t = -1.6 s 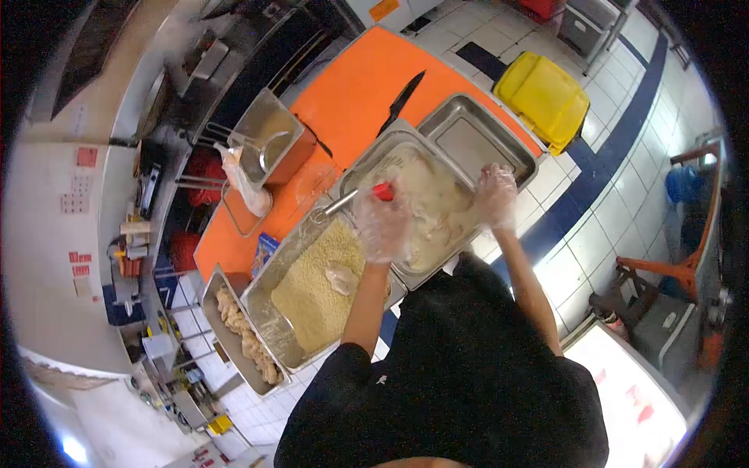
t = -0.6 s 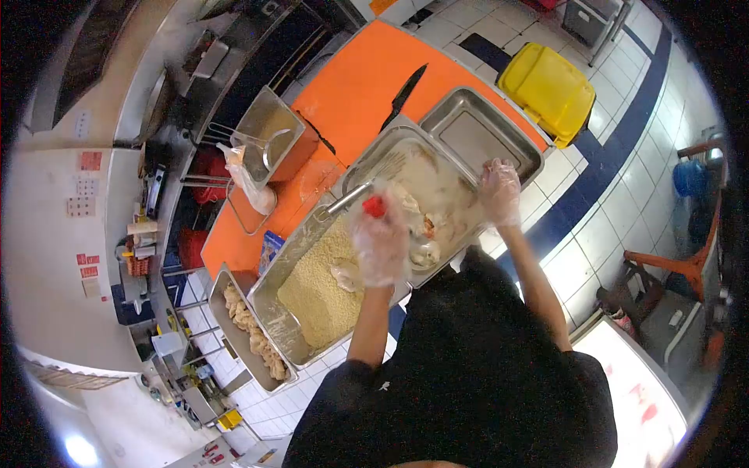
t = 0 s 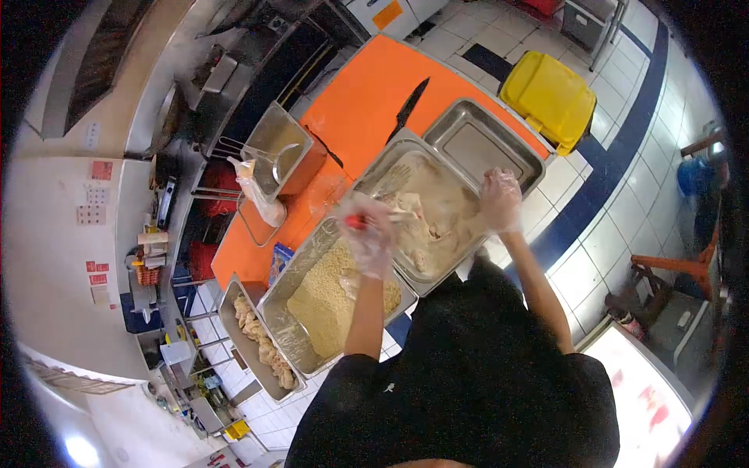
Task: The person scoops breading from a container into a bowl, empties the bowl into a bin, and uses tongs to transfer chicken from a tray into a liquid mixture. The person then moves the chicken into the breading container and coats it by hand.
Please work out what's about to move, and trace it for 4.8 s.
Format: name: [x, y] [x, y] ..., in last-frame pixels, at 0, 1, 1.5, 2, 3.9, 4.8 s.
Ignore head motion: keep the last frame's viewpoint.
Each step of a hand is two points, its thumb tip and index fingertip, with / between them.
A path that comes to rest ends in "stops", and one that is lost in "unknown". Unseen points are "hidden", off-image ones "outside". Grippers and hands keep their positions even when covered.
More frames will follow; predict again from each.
red-handled metal tongs: [382, 219] [402, 215] [287, 276] [289, 337] [372, 197] [372, 197]
chicken piece: [408, 212] [423, 211] [319, 267] [299, 301] hidden hidden
left hand: [350, 216]/[360, 205] [375, 194]/[379, 188] [212, 286]/[228, 282] [258, 348]/[267, 337] [304, 314]/[306, 308] [321, 282]/[314, 275]
right hand: [488, 181]/[490, 178] [487, 181]/[489, 179] [487, 187]/[486, 178] [482, 181]/[486, 178] [350, 289]/[357, 282] [373, 284]/[382, 277]

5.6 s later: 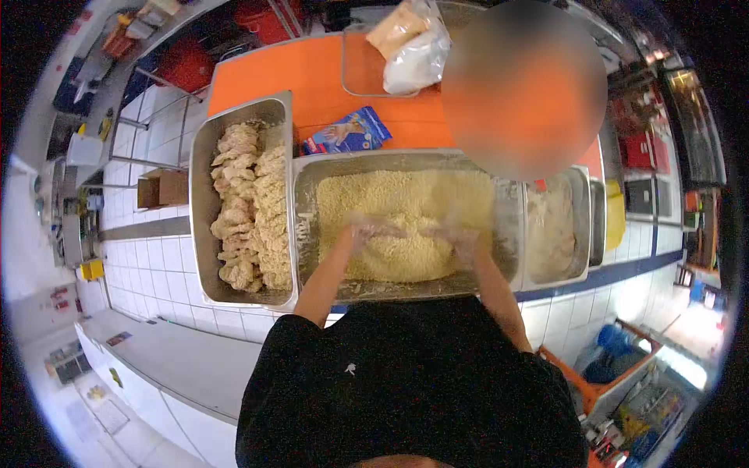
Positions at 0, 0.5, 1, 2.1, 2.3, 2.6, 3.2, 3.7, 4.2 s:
chicken piece: [421, 226] [428, 211] hidden hidden hidden hidden hidden [438, 233] [444, 228]
chicken piece: [400, 222] [392, 200] hidden hidden hidden hidden hidden [405, 213] [400, 216]
left hand: [388, 232]/[399, 232] [381, 235]/[385, 220] [373, 211]/[376, 200] [411, 200]/[400, 185] [418, 204]/[404, 185] [420, 202]/[408, 181] [400, 226]/[387, 220] [406, 226]/[395, 216] [394, 212]/[402, 201]
right hand: [437, 227]/[433, 219] [433, 238]/[443, 222] [426, 238]/[420, 213] [433, 210]/[435, 195] [437, 212]/[441, 201] [433, 213]/[439, 199] [443, 233]/[450, 213] [445, 237]/[453, 228] [454, 248]/[451, 215]

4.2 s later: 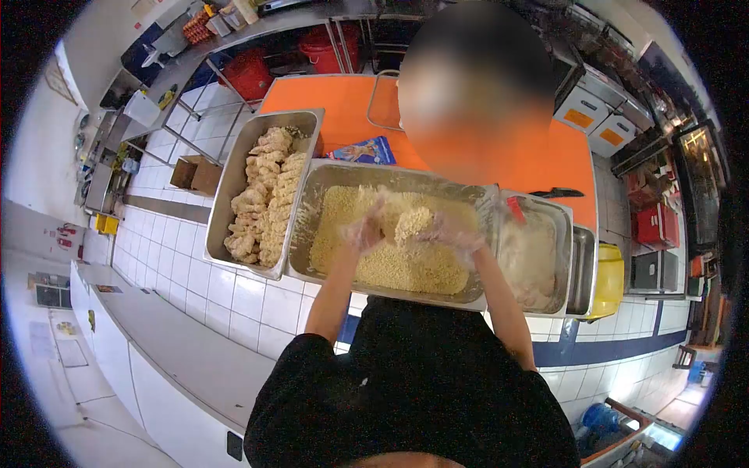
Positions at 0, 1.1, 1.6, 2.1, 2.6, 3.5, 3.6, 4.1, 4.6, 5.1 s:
red-handled metal tongs: [515, 209] [515, 209] [515, 209] [515, 209] [515, 209] [519, 228] [538, 225] [532, 241] [512, 255] [539, 251]
chicken piece: [413, 225] [292, 133] hidden hidden hidden hidden hidden hidden hidden hidden
chicken piece: [384, 218] [281, 139] hidden hidden hidden hidden hidden hidden hidden hidden
chicken piece: hidden hidden hidden hidden hidden hidden hidden [567, 264] [558, 267] [526, 286]
left hand: [377, 208]/[388, 207] [285, 152]/[288, 146] [296, 154]/[294, 155] [321, 142]/[325, 139] [417, 227]/[419, 228] [550, 227]/[550, 228] [569, 224]/[565, 226] [560, 218]/[560, 226] [546, 248]/[547, 243] [573, 253]/[560, 247]
right hand: [418, 239]/[424, 218] [425, 230]/[430, 234] [426, 256]/[433, 255] [390, 218]/[389, 207] [510, 231]/[513, 225] [555, 285]/[560, 278] [557, 288]/[562, 282] stops

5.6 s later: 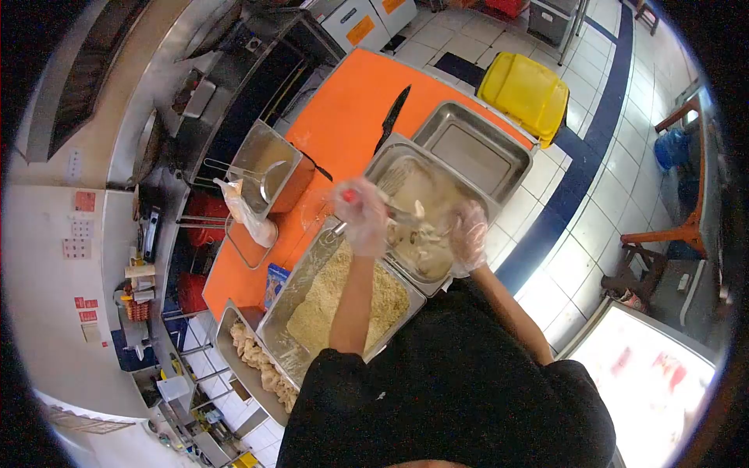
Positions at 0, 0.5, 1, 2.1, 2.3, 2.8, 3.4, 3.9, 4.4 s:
red-handled metal tongs: [385, 211] [381, 230] [331, 271] [406, 207] [375, 212] [381, 217] [396, 223] [407, 196] [402, 220]
chicken piece: [423, 216] [413, 228] [389, 255] hidden hidden [348, 304] stops
chicken piece: hidden hidden hidden [422, 232] [416, 215] [411, 230] [423, 217] [421, 240] [425, 238]
left hand: [354, 185]/[366, 189] [334, 226]/[338, 222] [262, 275]/[277, 270] [406, 187]/[399, 189] [356, 187]/[354, 192] [368, 200]/[372, 210] [385, 212]/[379, 213] [409, 171]/[398, 182] [381, 195]/[373, 188]

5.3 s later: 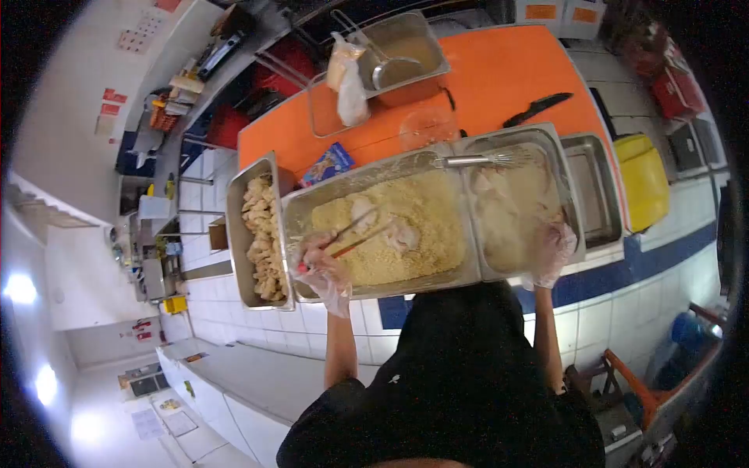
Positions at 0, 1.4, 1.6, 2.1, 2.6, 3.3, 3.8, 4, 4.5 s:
red-handled metal tongs: [342, 242] [485, 142] stops
chicken piece: [364, 212] [343, 212] hidden hidden hidden hidden hidden hidden hidden
left hand: [306, 251]/[321, 243] [338, 247]/[342, 229] [319, 244]/[317, 236] [358, 265]/[358, 260] [345, 218]/[342, 206] [364, 255]/[367, 250] [377, 220]/[365, 209] [376, 211]/[369, 206] [370, 227]/[368, 222]
right hand: [553, 230]/[551, 228] [410, 238]/[413, 234] [432, 212]/[435, 200] [432, 257]/[432, 246] [412, 217]/[414, 212] [402, 257]/[402, 255] [399, 231]/[404, 213] [419, 228]/[419, 216] [392, 229]/[400, 218]

